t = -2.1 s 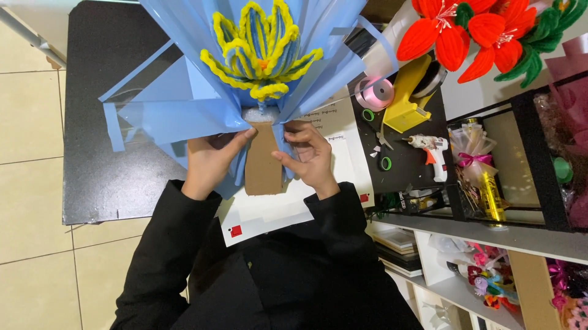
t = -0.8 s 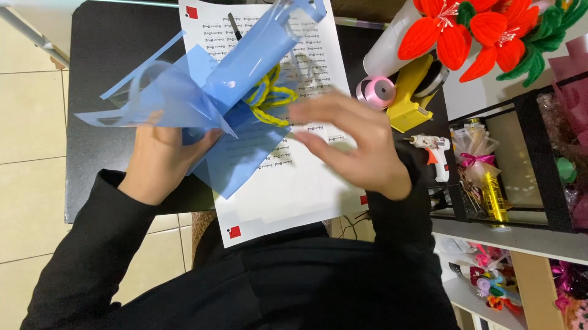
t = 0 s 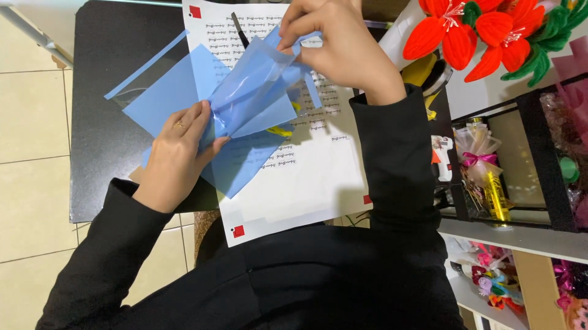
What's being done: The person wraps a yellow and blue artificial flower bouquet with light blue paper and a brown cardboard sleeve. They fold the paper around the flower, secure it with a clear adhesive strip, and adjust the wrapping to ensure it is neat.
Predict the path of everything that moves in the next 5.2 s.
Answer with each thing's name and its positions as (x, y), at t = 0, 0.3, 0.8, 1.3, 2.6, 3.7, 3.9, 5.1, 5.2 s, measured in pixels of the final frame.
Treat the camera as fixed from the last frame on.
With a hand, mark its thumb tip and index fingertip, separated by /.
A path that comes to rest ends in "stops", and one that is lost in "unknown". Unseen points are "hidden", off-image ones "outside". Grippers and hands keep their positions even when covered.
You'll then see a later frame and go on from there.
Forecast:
yellow and blue flower bouquet in light blue wrap with cardboard base: (237, 103) (240, 105) (218, 77) (246, 54) (256, 51) (247, 33) (248, 32) (253, 40) (254, 41)
left hand: (223, 140)/(208, 106) (228, 141)/(211, 105) (201, 113)/(180, 76) (230, 98)/(220, 79) (238, 97)/(236, 97) (232, 74)/(222, 54) (233, 75)/(223, 55) (233, 87)/(222, 62) (235, 86)/(223, 60)
right hand: (284, 50)/(283, 54) (313, 56)/(293, 60) (390, 41)/(406, 11) (270, 109)/(268, 87) (265, 106)/(268, 90) (251, 96)/(258, 69) (251, 96)/(259, 69) (253, 103)/(268, 63) (254, 103)/(267, 67)

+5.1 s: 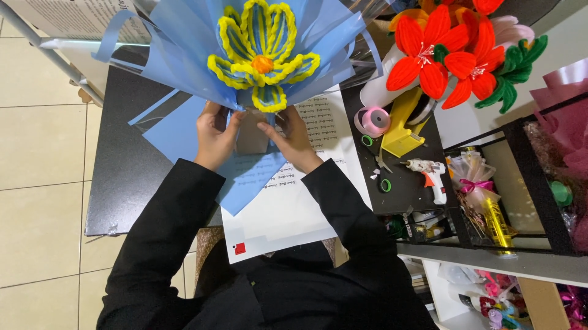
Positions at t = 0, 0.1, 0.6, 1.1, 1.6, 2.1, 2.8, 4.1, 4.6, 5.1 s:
yellow and blue flower bouquet in light blue wrap with cardboard base: (259, 75) (260, 76) (255, 84) (258, 83) (257, 82) (250, 83) (247, 114) (244, 122) stops
clear adhesive tape strip: hidden hidden hidden hidden hidden hidden hidden (412, 143) (399, 153) (248, 128)
left hand: (241, 114)/(232, 93) (243, 113)/(233, 91) (242, 119)/(241, 115) (236, 121)/(241, 108) (239, 121)/(242, 105) (238, 117)/(229, 96) (236, 134)/(233, 145) (230, 138)/(231, 154) (236, 134)/(225, 141) (239, 132)/(229, 137)
right hand: (257, 127)/(271, 94) (259, 127)/(270, 97) (260, 132)/(267, 101) (262, 133)/(268, 104) (262, 132)/(266, 104) (251, 136)/(260, 122) (264, 169)/(269, 157) (412, 142)/(408, 146) (402, 154)/(398, 154) (264, 141)/(244, 124)

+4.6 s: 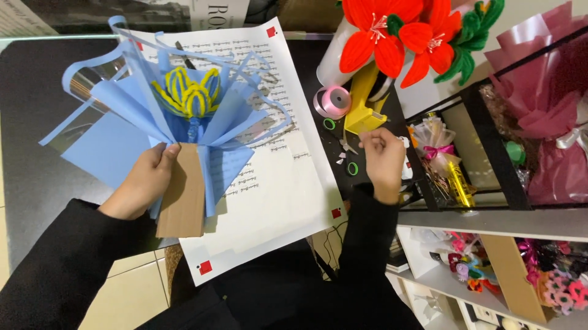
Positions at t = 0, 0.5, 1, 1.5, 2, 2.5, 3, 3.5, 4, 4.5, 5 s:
yellow and blue flower bouquet in light blue wrap with cardboard base: (188, 126) (182, 126) (190, 126) (174, 112) (176, 111) (175, 114) (177, 118) (178, 118) (170, 119) stops
clear adhesive tape strip: (362, 138) (179, 143) (179, 156) (147, 142) (151, 142) (158, 143) (171, 150) (167, 148) (159, 146) (163, 148) (167, 146)
left hand: (176, 141)/(168, 148) (178, 139)/(172, 143) (177, 146)/(174, 145) (174, 151)/(181, 156) (174, 150)/(179, 144) (175, 149)/(165, 142) (176, 152)/(166, 144) stops
right hand: (365, 138)/(361, 138) (203, 155)/(173, 139) (193, 172)/(174, 143) (203, 167)/(120, 127) (206, 172)/(125, 130) (205, 177)/(137, 132) (171, 149)/(171, 153) (175, 143)/(181, 151) (163, 142)/(163, 143) (168, 153)/(145, 117) (174, 150)/(156, 116)

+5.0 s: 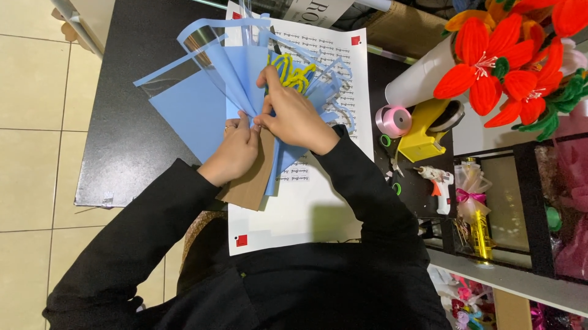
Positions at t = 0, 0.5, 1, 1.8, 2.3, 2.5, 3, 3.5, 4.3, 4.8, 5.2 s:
right hand: (259, 123)/(257, 88) (262, 122)/(257, 92) (263, 121)/(265, 91) (263, 123)/(272, 96) (270, 109)/(272, 109) (264, 123)/(269, 110) (242, 123)/(256, 102) (263, 120)/(274, 106) (262, 119)/(276, 108) stops

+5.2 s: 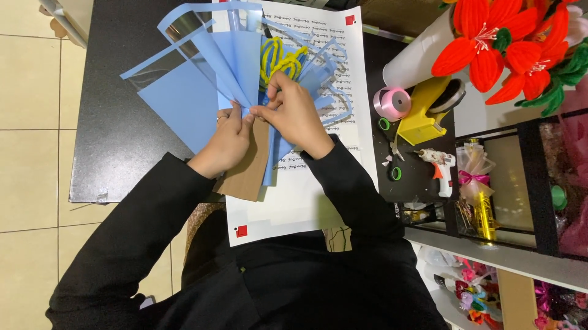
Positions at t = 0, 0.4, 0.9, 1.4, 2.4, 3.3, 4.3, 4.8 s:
yellow and blue flower bouquet in light blue wrap with cardboard base: (259, 89) (259, 89) (258, 89) (256, 89) (260, 88) (267, 95) (293, 84) (289, 82)
left hand: (249, 115)/(233, 104) (248, 114)/(233, 104) (245, 117)/(233, 103) (247, 120)/(237, 104) (249, 116)/(234, 101) (253, 130)/(241, 105) (275, 135)/(259, 95) (267, 133)/(258, 97)
right hand: (256, 108)/(268, 98) (255, 110)/(272, 102) (253, 110)/(271, 100) (244, 113)/(266, 100) (269, 110)/(256, 103) (283, 143)/(285, 122) (287, 144)/(305, 107) (281, 141)/(301, 107)

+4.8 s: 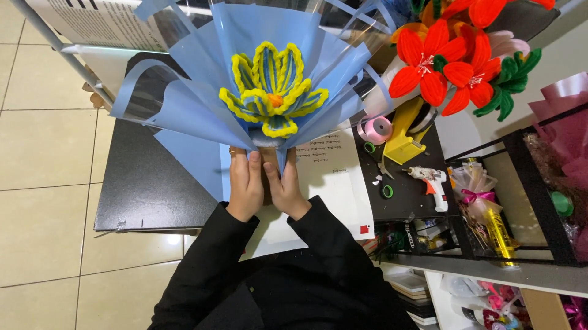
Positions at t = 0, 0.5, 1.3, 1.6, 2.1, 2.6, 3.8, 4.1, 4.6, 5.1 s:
yellow and blue flower bouquet in light blue wrap with cardboard base: (267, 115) (265, 112) (249, 115) (240, 121) (242, 121) (256, 123) (224, 136) (233, 138) (265, 142) (281, 146)
clear adhesive tape strip: hidden hidden hidden hidden hidden hidden (408, 153) (400, 160) (350, 186) (302, 218)
left hand: (252, 156)/(244, 129) (246, 152)/(242, 123) (245, 143)/(240, 127) (241, 148)/(260, 141) (248, 143)/(250, 149) (259, 157)/(236, 156) (223, 171)/(225, 168) (233, 173)/(237, 172) (268, 168)/(253, 167) (283, 171)/(258, 171)
right hand: (265, 162)/(280, 134) (263, 161)/(273, 134) (263, 161)/(270, 140) (266, 157)/(275, 134) (273, 155)/(265, 142) (360, 183)/(354, 174) (410, 152)/(406, 156) (400, 160)/(396, 162) (349, 191)/(347, 186) (307, 222)/(303, 206)

